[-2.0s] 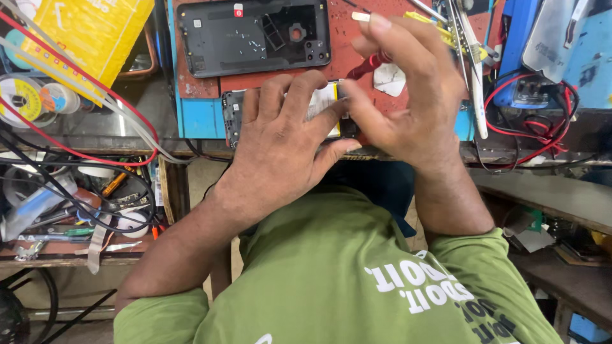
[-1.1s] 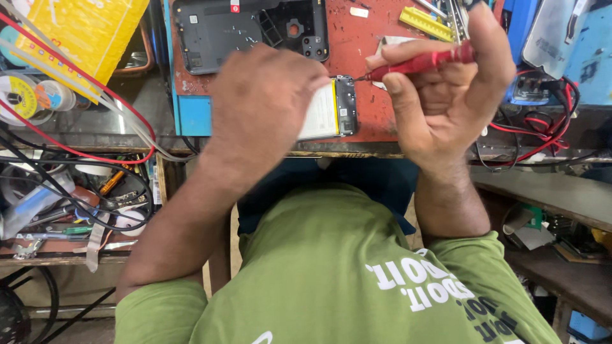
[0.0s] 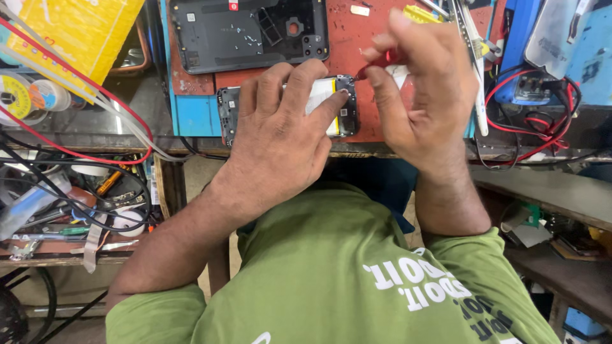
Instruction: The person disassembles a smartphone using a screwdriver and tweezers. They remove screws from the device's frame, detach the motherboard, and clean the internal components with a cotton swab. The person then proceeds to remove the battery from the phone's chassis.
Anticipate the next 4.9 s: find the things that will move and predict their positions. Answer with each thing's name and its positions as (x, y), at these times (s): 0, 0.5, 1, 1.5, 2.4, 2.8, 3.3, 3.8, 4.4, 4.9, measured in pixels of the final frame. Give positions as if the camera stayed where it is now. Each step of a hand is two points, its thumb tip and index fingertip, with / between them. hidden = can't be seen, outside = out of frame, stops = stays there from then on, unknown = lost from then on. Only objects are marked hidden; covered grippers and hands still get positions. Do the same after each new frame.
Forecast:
red precision screwdriver: (381, 62) (380, 64) (400, 69) (399, 76) (383, 86) (383, 87) (382, 87) (386, 69) (391, 76) (390, 85)
left hand: (321, 134)/(340, 94) (323, 132)/(339, 96) (341, 106)/(337, 80) (268, 46)/(272, 40) (331, 118)/(337, 94) stops
right hand: (374, 67)/(396, 26) (374, 78)/(401, 25) (382, 77)/(440, 30) (380, 86)/(429, 38) (363, 92)/(400, 59) (364, 92)/(401, 61) (358, 97)/(392, 61) (370, 78)/(399, 34) (369, 90)/(405, 38) (370, 95)/(418, 46)

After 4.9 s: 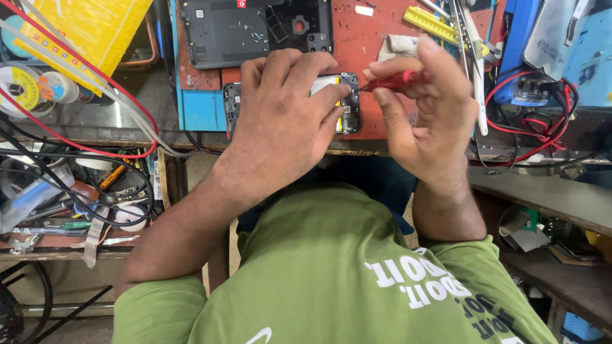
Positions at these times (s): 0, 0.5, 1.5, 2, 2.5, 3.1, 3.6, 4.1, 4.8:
opened smartphone chassis with battery: (292, 107) (291, 107) (296, 126) (332, 144) (330, 140) (326, 152) (321, 148) (319, 145) (330, 142)
red precision screwdriver: (399, 80) (426, 66) (394, 170) (409, 150) (402, 151) (447, 150) (403, 100) (390, 112) (375, 126)
black plastic motherboard cover: (232, 107) (232, 107) (264, 90) (317, 107) (317, 106) (318, 113) (315, 102) (292, 45) (292, 45)
motherboard with copper foil: hidden hidden hidden hidden hidden hidden (314, 123) (313, 112) (327, 114)
left hand: (340, 115)/(344, 91) (281, 48)/(279, 42) (298, 136)/(272, 93) (333, 142)/(300, 89) (334, 139)/(303, 88) (333, 139)/(306, 96) (332, 141)/(296, 89) (317, 143)/(292, 85) (324, 142)/(308, 84)
right hand: (378, 91)/(428, 41) (394, 90)/(432, 43) (358, 171)/(376, 147) (370, 139)/(393, 133) (360, 137)/(376, 134) (402, 128)/(409, 116) (347, 99)/(351, 82) (347, 52)/(365, 45) (349, 126)/(360, 98)

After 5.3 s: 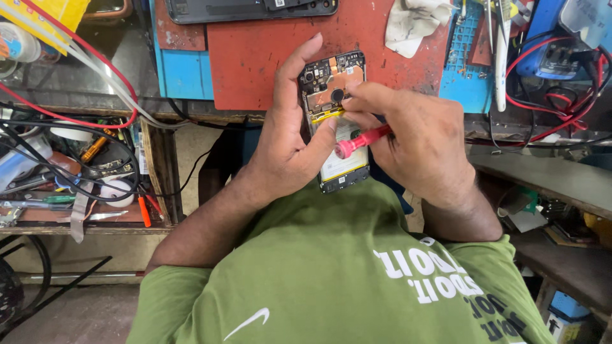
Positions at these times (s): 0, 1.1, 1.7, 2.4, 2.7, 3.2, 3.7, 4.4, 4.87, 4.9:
opened smartphone chassis with battery: (336, 122) (336, 122) (333, 122) (333, 120) (333, 121) (333, 123) (335, 126) (319, 115) (321, 119) (321, 120)
red precision screwdriver: (373, 137) (366, 137) (370, 149) (359, 147) (356, 129) (356, 151) (360, 149) (417, 26) stops
motherboard with copper foil: (333, 88) (335, 87) (330, 84) (331, 82) (331, 83) (332, 86) (335, 90) (311, 74) (314, 78) (314, 79)
left hand: (332, 121)/(311, 50) (334, 124)/(314, 51) (331, 124)/(297, 43) (327, 122)/(299, 38) (332, 121)/(305, 32) (324, 132)/(300, 38) (321, 133)/(306, 41) (310, 103)/(279, 29) (320, 104)/(300, 49) (322, 103)/(300, 50)
right hand: (351, 114)/(359, 91) (365, 117)/(357, 96) (343, 120)/(349, 105) (357, 117)/(342, 100) (349, 114)/(350, 92) (335, 120)/(347, 97) (336, 126)/(346, 102) (462, 30)/(479, 16) (508, 21)/(517, 14) (513, 21)/(521, 15)

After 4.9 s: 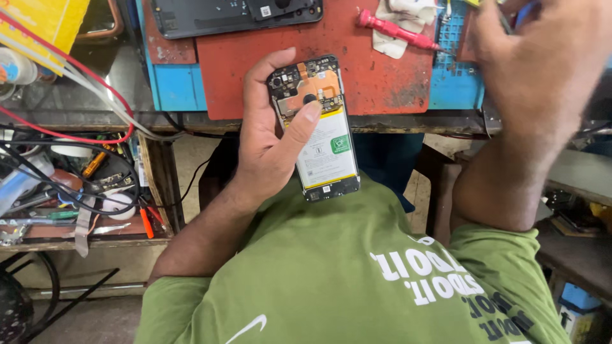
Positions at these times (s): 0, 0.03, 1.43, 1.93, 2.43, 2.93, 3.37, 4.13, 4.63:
opened smartphone chassis with battery: (315, 128) (315, 129) (316, 135) (312, 132) (314, 133) (324, 142) (324, 142) (325, 150) (323, 152)
motherboard with copper foil: (306, 89) (306, 90) (314, 105) (308, 98) (310, 95) (323, 108) (325, 110) (329, 115) (330, 112)
metal tweezers: hidden hidden (423, 74) (433, 90) (447, 92) (452, 98) (434, 134) (429, 79) (430, 77)
left hand: (313, 114)/(290, 62) (315, 113)/(290, 63) (325, 127)/(300, 87) (320, 121)/(291, 75) (323, 125)/(288, 63) (333, 143)/(295, 63) (336, 143)/(300, 71) (334, 151)/(308, 83) (334, 150)/(310, 96)
right hand: (496, 19)/(505, 13) (502, 19)/(508, 13) (396, 79)/(414, 70) (407, 97)/(426, 85) (421, 98)/(446, 80) (412, 96)/(444, 84) (392, 110)/(424, 107) (414, 86)/(424, 80) (426, 84)/(433, 70)

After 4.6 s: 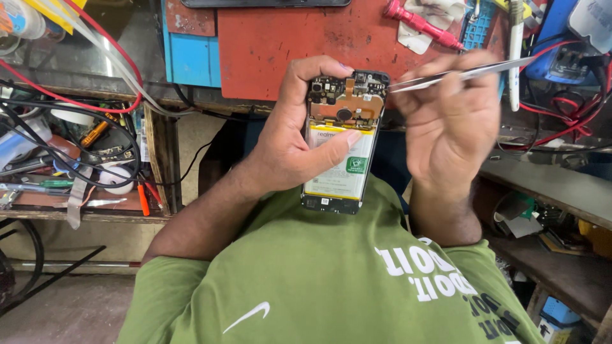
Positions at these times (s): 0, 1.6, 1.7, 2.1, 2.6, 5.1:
opened smartphone chassis with battery: (342, 140) (303, 70) (305, 62) (311, 64) (322, 55) (321, 48)
motherboard with copper foil: (348, 102) outside stops
metal tweezers: (459, 75) hidden hidden (438, 48) hidden outside
left hand: (353, 140)/(337, 81) (289, 114)/(223, 60) (294, 110)/(227, 61) (281, 109)/(230, 15) (351, 114)/(352, 34) (378, 97)/(380, 27)

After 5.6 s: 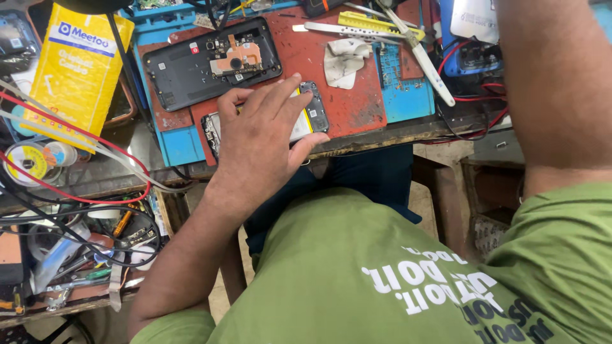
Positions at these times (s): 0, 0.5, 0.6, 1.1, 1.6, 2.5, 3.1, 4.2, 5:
red precision screwdriver: hidden hidden (437, 33) (362, 84) (333, 86) (338, 78) (347, 85) (362, 80) (324, 90)
left hand: (323, 142)/(305, 95) (322, 140)/(302, 95) (321, 138)/(302, 95) (324, 142)/(307, 96) (324, 141)/(306, 97) (324, 142)/(306, 96) (323, 132)/(303, 97) (269, 105)/(272, 97) (291, 142)/(276, 108)

